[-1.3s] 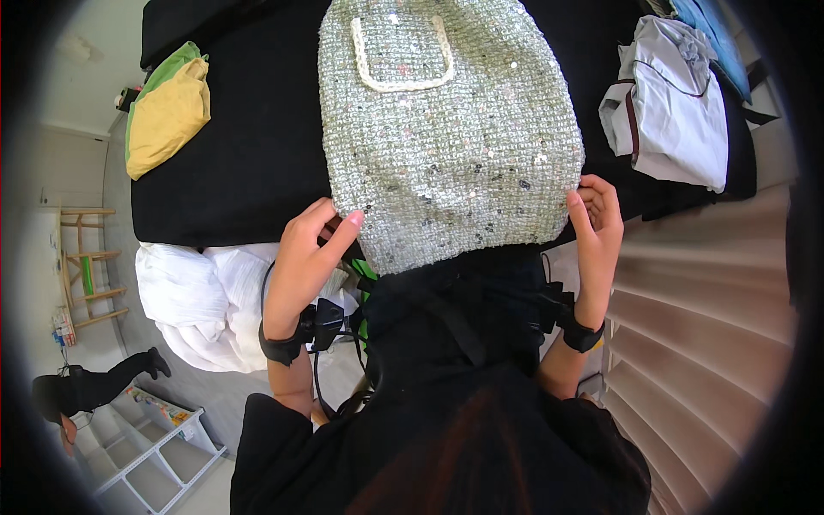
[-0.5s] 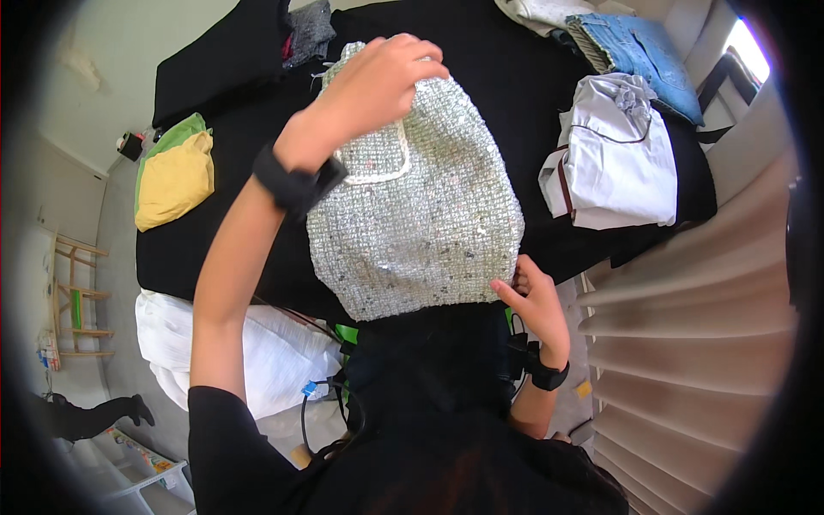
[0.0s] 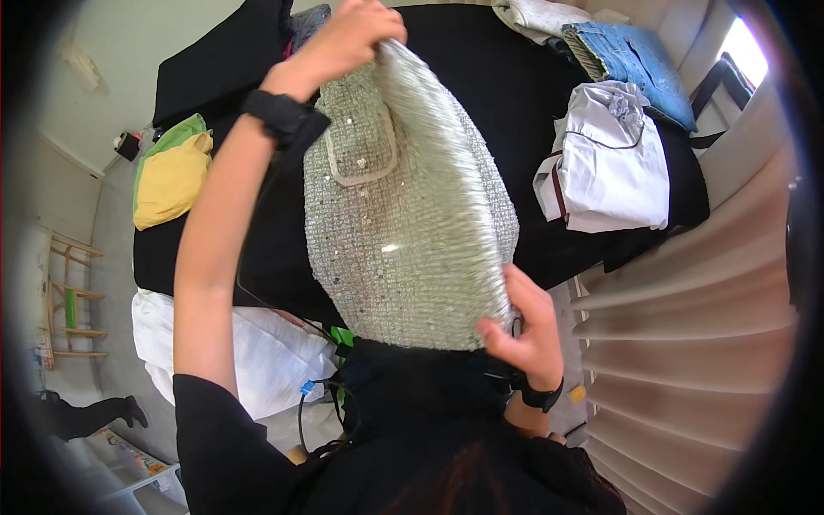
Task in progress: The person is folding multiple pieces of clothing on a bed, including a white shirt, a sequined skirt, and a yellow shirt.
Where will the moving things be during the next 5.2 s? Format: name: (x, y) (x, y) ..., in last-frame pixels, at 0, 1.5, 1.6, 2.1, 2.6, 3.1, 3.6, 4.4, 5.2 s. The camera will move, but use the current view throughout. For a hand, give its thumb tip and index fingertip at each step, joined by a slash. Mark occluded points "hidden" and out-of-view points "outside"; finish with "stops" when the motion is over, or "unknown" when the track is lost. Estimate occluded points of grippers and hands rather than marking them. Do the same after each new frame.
pale green sequined tweed skirt: (418, 193) (356, 207) stops
left hand: (366, 44)/(388, 43) (252, 243)/(237, 217) (374, 279)/(372, 248) (400, 256)/(406, 240) (406, 246)/(399, 242) (407, 240)/(403, 241) (412, 263)/(406, 246) stops
right hand: (476, 327)/(488, 304) (520, 247)/(528, 239) (464, 262)/(462, 245) (427, 256)/(418, 238) (420, 273)/(420, 242) (414, 261)/(421, 246) (418, 260)/(424, 247) stops

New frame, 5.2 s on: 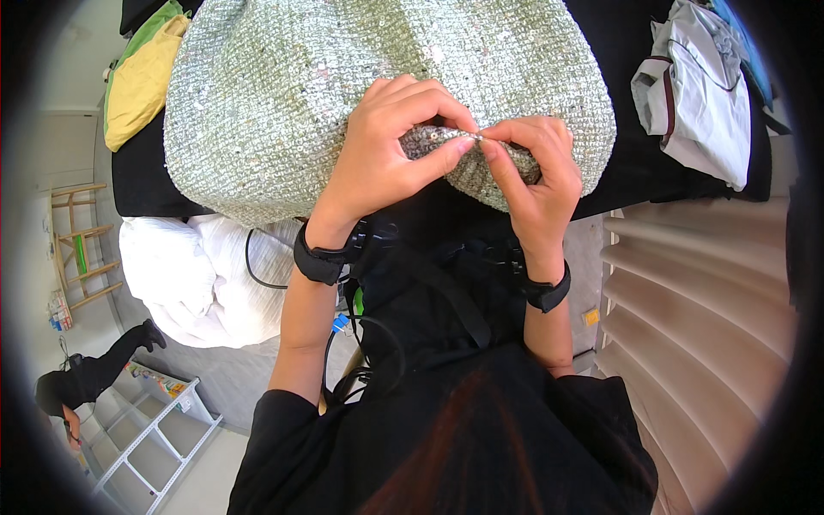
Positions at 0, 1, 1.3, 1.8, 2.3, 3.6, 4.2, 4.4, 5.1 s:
pale green sequined tweed skirt: (386, 67) (385, 67) (386, 65) (387, 64) (399, 60) (360, 62) (333, 76) (333, 74) (330, 81)
left hand: (466, 146)/(464, 133) (459, 141)/(460, 128) (461, 138)/(459, 127) (467, 128)/(463, 120) (466, 115)/(457, 113) (191, 161)/(171, 159) (197, 162)/(173, 159) (195, 164)/(173, 160) (190, 166)/(169, 156)
right hand: (483, 146)/(491, 137) (482, 141)/(489, 133) (481, 144)/(486, 133) (478, 128)/(485, 122) (478, 123)/(482, 115) (485, 151)/(488, 142) (399, 164)/(381, 121) (380, 153)/(352, 105) (377, 149)/(352, 104)

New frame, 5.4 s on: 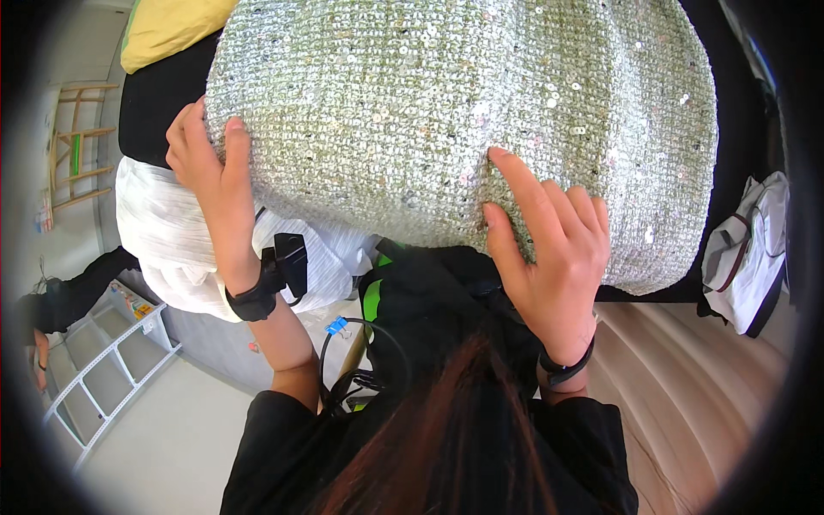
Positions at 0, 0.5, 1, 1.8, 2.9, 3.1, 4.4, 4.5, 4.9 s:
pale green sequined tweed skirt: (461, 88) (456, 86) (459, 80) (526, 140) (616, 145) (628, 136) (772, 189) hidden (552, 129)
left hand: (238, 121)/(210, 96) (238, 118)/(209, 95) (228, 129)/(207, 114) (104, 265)/(214, 96) outside outside unknown
right hand: (498, 206)/(500, 156) (501, 206)/(504, 177) (464, 263)/(457, 237) (453, 360)/(476, 303) (627, 286)/(650, 265) (623, 296)/(635, 278) (753, 355)/(771, 351) unknown

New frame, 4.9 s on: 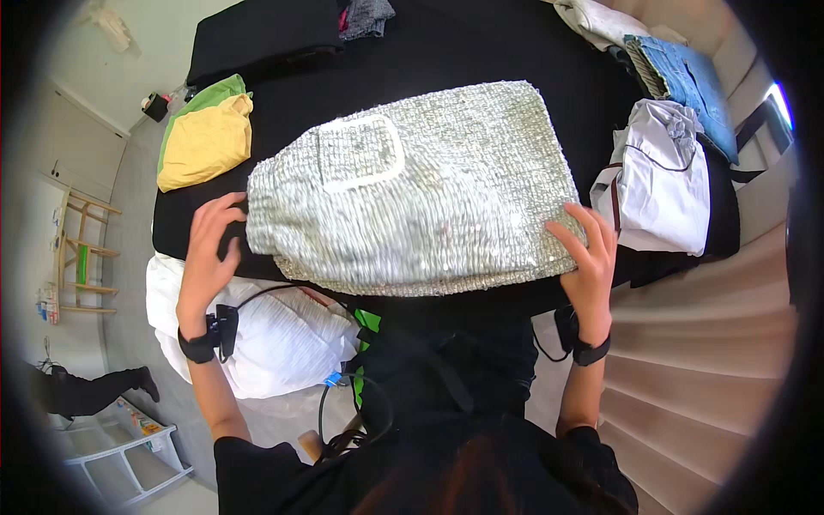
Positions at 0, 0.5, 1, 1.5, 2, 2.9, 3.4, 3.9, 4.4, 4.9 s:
pale green sequined tweed skirt: (422, 193) (419, 196) (417, 188) (410, 199) (349, 195) (324, 221) (348, 236) (600, 218) (677, 184) (677, 182)
left hand: (231, 243)/(239, 212) (386, 258)/(397, 208) (484, 282)/(450, 205) (333, 279)/(335, 226) (254, 216)/(249, 185) (270, 237)/(246, 192) (267, 244)/(267, 194) (573, 215)/(600, 95) (655, 144)/(668, 115) (438, 172)/(443, 132)
right hand: (578, 256)/(554, 224) (571, 246)/(593, 222) (585, 270)/(571, 241) (522, 248)/(547, 226) (365, 297)/(341, 271) (402, 241)/(412, 194) (414, 233)/(408, 207) (647, 259)/(636, 234) (705, 238)/(700, 229) (672, 260)/(693, 242)

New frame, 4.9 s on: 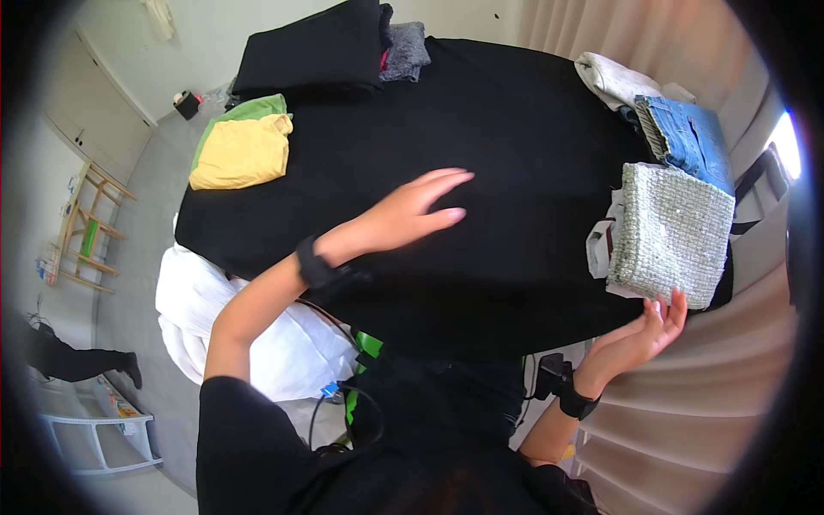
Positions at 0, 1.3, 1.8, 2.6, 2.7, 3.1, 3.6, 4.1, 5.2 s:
yellow and green garment: (242, 145) (380, 159) (473, 166) (477, 164) (477, 168) (459, 225) (464, 235) (465, 233) (443, 232)
left hand: (457, 214)/(465, 179) (337, 174)/(339, 145) (392, 179)/(386, 157) (403, 154)/(411, 130) (397, 167)/(407, 141) (354, 296)/(376, 289) (455, 347)/(476, 307) (457, 330)/(494, 294) (412, 306)/(411, 270)
right hand: (658, 304)/(680, 289) (465, 191)/(458, 164) (568, 210)/(567, 201) (552, 205)/(552, 195) (554, 217)/(555, 207) (569, 298)/(569, 289) (509, 311)/(509, 297) (514, 313)/(506, 288) (479, 92)/(455, 101)

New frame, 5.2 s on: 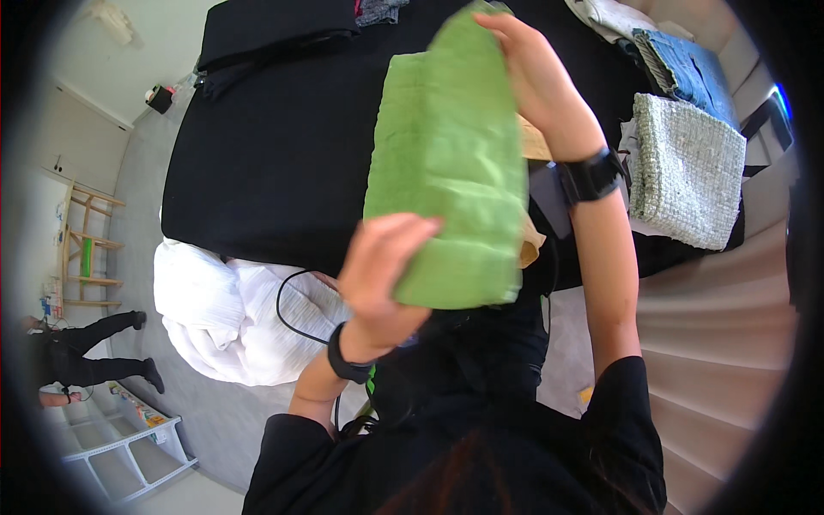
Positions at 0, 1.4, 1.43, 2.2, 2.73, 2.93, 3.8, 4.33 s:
yellow and green garment: (451, 174) (438, 162) (441, 163) (482, 203) (464, 310) (473, 328) (505, 292) (476, 272)
left hand: (425, 262)/(421, 221) (385, 106)/(384, 112) (381, 101)/(384, 106) (117, 225)/(102, 170) (83, 415)/(84, 434) (95, 434)/(96, 449) (161, 253)/(161, 239) (181, 218)/(172, 215)
right hand: (471, 19)/(445, 32) (523, 284)/(525, 272) (544, 280)/(545, 269) (700, 310)/(701, 285) (726, 377)/(731, 362) (727, 381)/(729, 365) (721, 322)/(707, 322) (704, 279)/(692, 288)

